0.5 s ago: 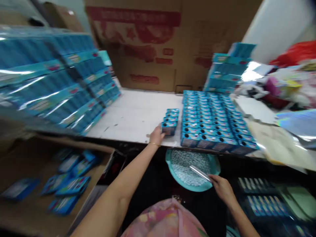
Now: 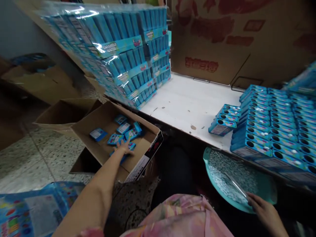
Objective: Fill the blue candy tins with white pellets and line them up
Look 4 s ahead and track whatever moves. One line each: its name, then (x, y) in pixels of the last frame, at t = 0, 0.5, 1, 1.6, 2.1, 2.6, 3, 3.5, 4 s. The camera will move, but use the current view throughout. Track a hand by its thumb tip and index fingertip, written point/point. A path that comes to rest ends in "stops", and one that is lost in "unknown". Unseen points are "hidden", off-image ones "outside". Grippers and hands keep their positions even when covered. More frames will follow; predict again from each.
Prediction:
blue candy tin: (127, 147) (150, 140) (213, 165) (225, 164) (228, 166) (216, 159) (222, 160) (227, 166) (217, 158)
narrow metal scoop: (238, 188) (251, 188) (236, 179) (247, 173) (253, 175) (234, 177) (243, 173) (251, 176) hidden
left hand: (134, 150)/(131, 140) (148, 139)/(148, 132) (214, 168)/(209, 158) (229, 170)/(225, 161) (231, 172)/(229, 163) (218, 163)/(213, 155) (222, 165)/(218, 155) (229, 171)/(228, 163) (219, 163)/(214, 154)
right hand: (249, 198)/(244, 197) (268, 200)/(258, 195) (239, 180)/(234, 176) (266, 186)/(256, 179) (273, 182)/(264, 176) (240, 182)/(234, 176) (258, 185)/(249, 179) (271, 184)/(262, 178) unknown

